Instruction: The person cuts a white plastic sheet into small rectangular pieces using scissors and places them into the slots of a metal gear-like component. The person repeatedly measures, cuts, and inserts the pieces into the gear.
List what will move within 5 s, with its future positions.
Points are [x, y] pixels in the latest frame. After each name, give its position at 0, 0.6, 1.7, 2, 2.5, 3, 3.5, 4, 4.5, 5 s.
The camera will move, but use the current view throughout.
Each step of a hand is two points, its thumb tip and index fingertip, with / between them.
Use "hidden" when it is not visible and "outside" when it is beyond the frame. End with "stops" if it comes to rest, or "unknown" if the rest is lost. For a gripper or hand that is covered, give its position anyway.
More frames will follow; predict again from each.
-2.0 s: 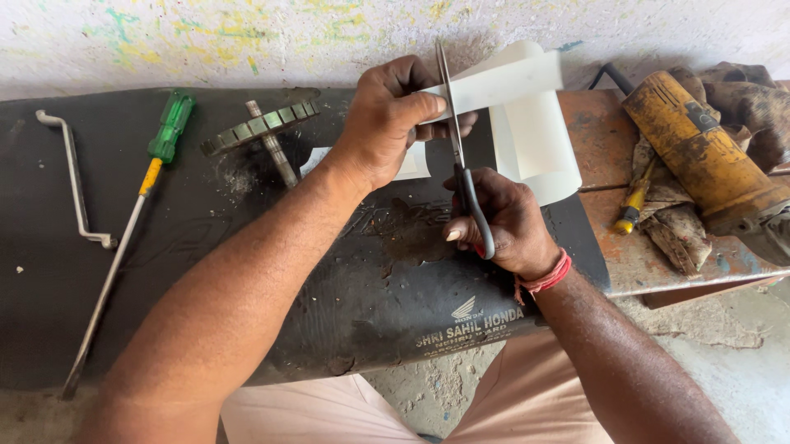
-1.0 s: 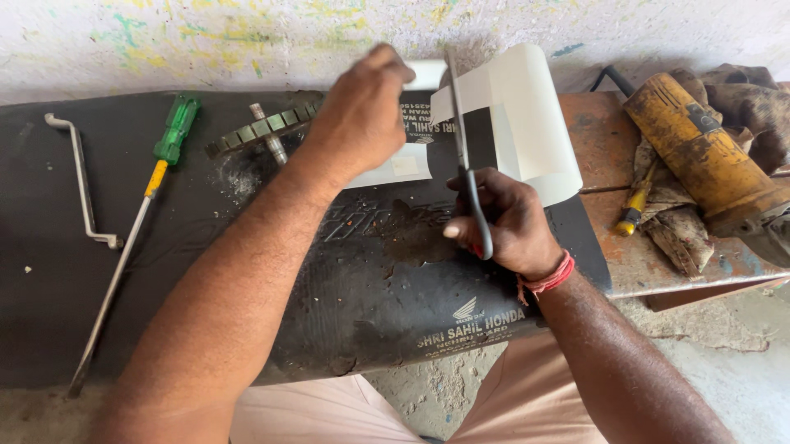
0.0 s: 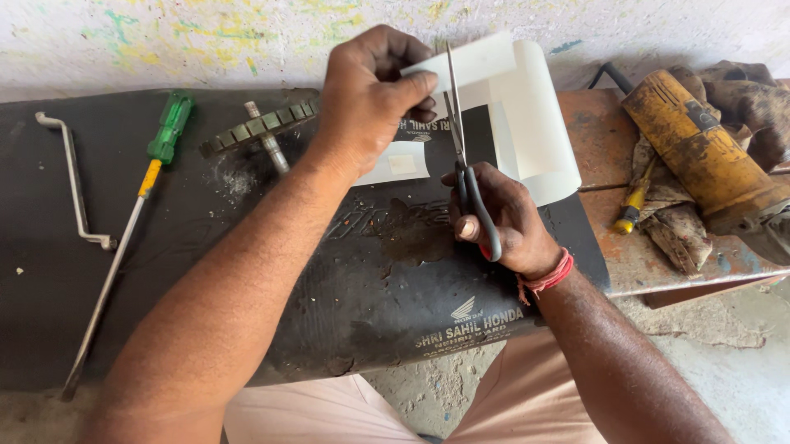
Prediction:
scissors with black and red handles: [460, 154] [464, 153] [464, 151] [459, 153] [493, 139] [452, 161] [458, 155] [466, 150] stops
short white plastic strip: [459, 64] [473, 90] [472, 87] [467, 99] [426, 88] [406, 45] [440, 62] [460, 83] stops
left hand: [431, 78]/[428, 63] [446, 94]/[441, 81] [450, 91]/[441, 83] [441, 101]/[431, 98] [419, 89]/[413, 86] [394, 34]/[387, 28] [427, 62]/[419, 52] [448, 85]/[438, 75] stops
right hand: [455, 228]/[446, 182] [456, 224]/[449, 179] [449, 230]/[450, 182] [447, 236]/[448, 189] [464, 217]/[470, 175] [444, 241]/[443, 188] [452, 229]/[445, 184] [451, 226]/[450, 179] stops

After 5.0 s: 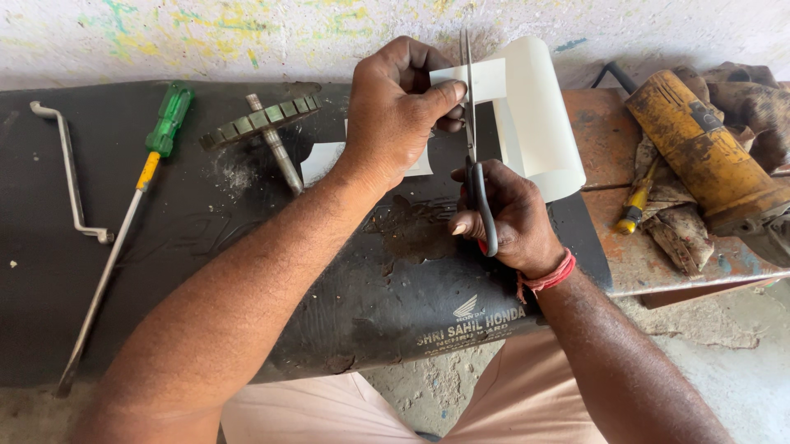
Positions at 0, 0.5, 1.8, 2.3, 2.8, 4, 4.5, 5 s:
scissors with black and red handles: [472, 148] [472, 148] [492, 142] [410, 145] hidden [397, 125] stops
short white plastic strip: [468, 81] [467, 81] hidden [408, 42] [419, 65] [421, 192] stops
left hand: [457, 84]/[448, 74] [458, 83]/[450, 74] [413, 97]/[413, 94] [411, 29]/[405, 25] [413, 55]/[419, 50] [416, 185]/[414, 166] [417, 190]/[435, 135] [418, 186]/[420, 153]
right hand: [453, 228]/[455, 177] [450, 226]/[457, 183] [461, 212]/[483, 157] [433, 170]/[425, 146] [400, 203]/[393, 150] [438, 152]/[439, 135] [436, 192]/[430, 176] [436, 192]/[434, 182]

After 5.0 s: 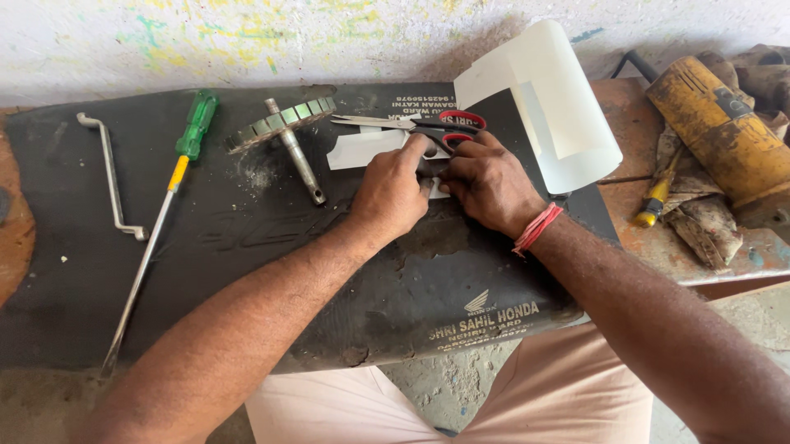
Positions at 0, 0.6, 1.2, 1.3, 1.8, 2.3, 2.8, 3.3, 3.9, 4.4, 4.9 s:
scissors with black and red handles: [413, 125] [413, 125] [413, 125] [413, 125] [413, 125] [410, 126] [392, 110] [522, 171] [536, 197] [540, 196] [528, 186]
large curled white plastic sheet: [551, 99] [551, 99] [551, 99] [551, 99] [551, 99] [551, 99] [551, 99] [535, 74] [553, 90] stops
left hand: [429, 181]/[431, 150] [421, 189]/[430, 162] [422, 186]/[435, 156] [420, 190]/[434, 157] [419, 193]/[431, 179] [428, 207]/[431, 176] [421, 198]/[425, 176] [432, 192]/[430, 169] [428, 181]/[421, 157] [429, 198]/[434, 158] [431, 205]/[437, 150]
right hand: [448, 188]/[446, 178] [448, 189]/[446, 182] [461, 191]/[440, 186] [463, 192]/[445, 186] [471, 201]/[448, 182] [419, 121]/[413, 104] [403, 117]/[394, 106] [493, 112]/[483, 90] [457, 180]/[476, 173] [453, 181]/[466, 171] [456, 169]/[453, 158]

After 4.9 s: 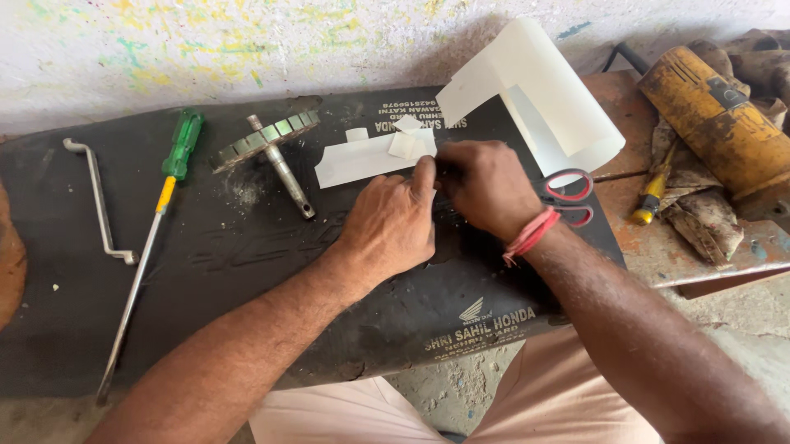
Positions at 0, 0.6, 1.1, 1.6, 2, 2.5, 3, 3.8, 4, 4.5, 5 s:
scissors with black and red handles: [518, 191] [522, 184] [523, 188] [524, 187] [528, 188] [522, 184] [523, 190] [520, 200] [518, 199] [515, 202] [521, 208]
left hand: [420, 214]/[423, 158] [421, 217]/[426, 147] [420, 213]/[427, 142] [421, 208]/[423, 146] [412, 211]/[428, 147] [416, 214]/[423, 149] [415, 220]/[421, 151] [426, 221]/[404, 131] [417, 206]/[422, 124] [401, 196]/[441, 139] [397, 195]/[434, 135]
right hand: [443, 176]/[441, 165] [436, 186]/[443, 175] [448, 183]/[449, 173] [457, 182]/[456, 170] [447, 185]/[451, 174] [437, 187]/[445, 175] [439, 179]/[449, 171] [447, 203]/[442, 185] [454, 205]/[436, 185] [456, 210]/[434, 186] [456, 214]/[439, 198]

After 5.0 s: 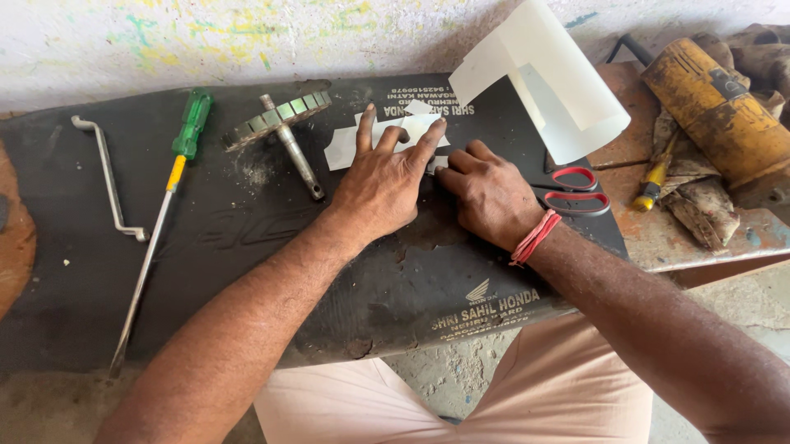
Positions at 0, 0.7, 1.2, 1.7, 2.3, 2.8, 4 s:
short white plastic strip: [437, 164] [437, 164] [441, 170] [442, 174] [409, 153] [270, 72] [266, 62]
long white plastic strip with notched end: [383, 141] [383, 141] [383, 141] [383, 141] [383, 141] [373, 143] [462, 79]
left hand: [405, 177]/[442, 116] [412, 171]/[443, 126] [417, 174]/[422, 163] [418, 184]/[440, 150] [411, 153]/[407, 145] [269, 86]/[265, 73] [249, 79]/[253, 57]
right hand: [462, 196]/[446, 180] [464, 199]/[456, 190] [464, 190]/[467, 185] [469, 182]/[471, 176] [470, 158]/[473, 148] [408, 159]/[400, 144] [471, 113]/[467, 102]

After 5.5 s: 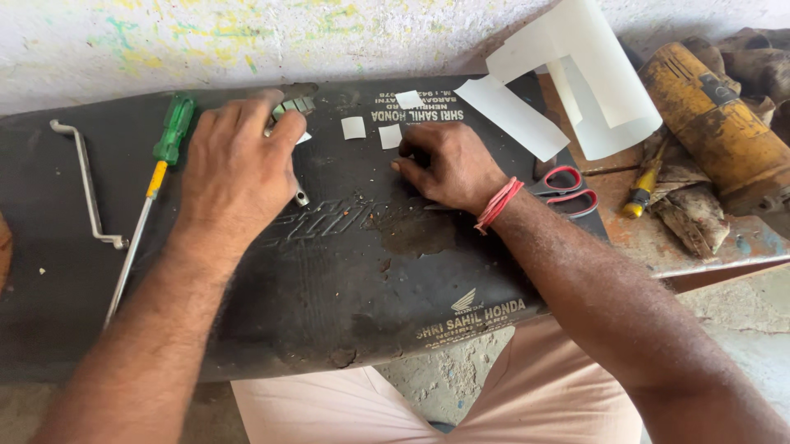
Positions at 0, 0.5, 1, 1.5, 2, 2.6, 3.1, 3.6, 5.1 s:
scissors with black and red handles: [516, 200] [516, 200] [516, 200] [516, 200] [516, 200] [516, 200] [516, 200] [516, 200] [412, 100]
short white plastic strip: [302, 137] [281, 115] [256, 89] [270, 103] [312, 125] [300, 122] [306, 122] [303, 120] [283, 102]
slotted metal gear on a shaft: [269, 116] [281, 125] [287, 130] [281, 132] stops
left hand: [282, 145]/[293, 121] [293, 108]/[287, 90] [275, 81]/[260, 74] [305, 95]/[279, 91] [325, 127]/[317, 99] [279, 102]/[270, 99] [302, 122]/[279, 125] [300, 120]/[280, 119] [273, 93]/[265, 100]
right hand: [399, 166]/[412, 155] [403, 161]/[407, 148] [401, 164]/[410, 156] [380, 139]/[391, 142] [314, 120]/[317, 101] [312, 110]/[316, 107] [311, 115]/[319, 106] [437, 112]/[441, 106] [436, 144]/[426, 122]

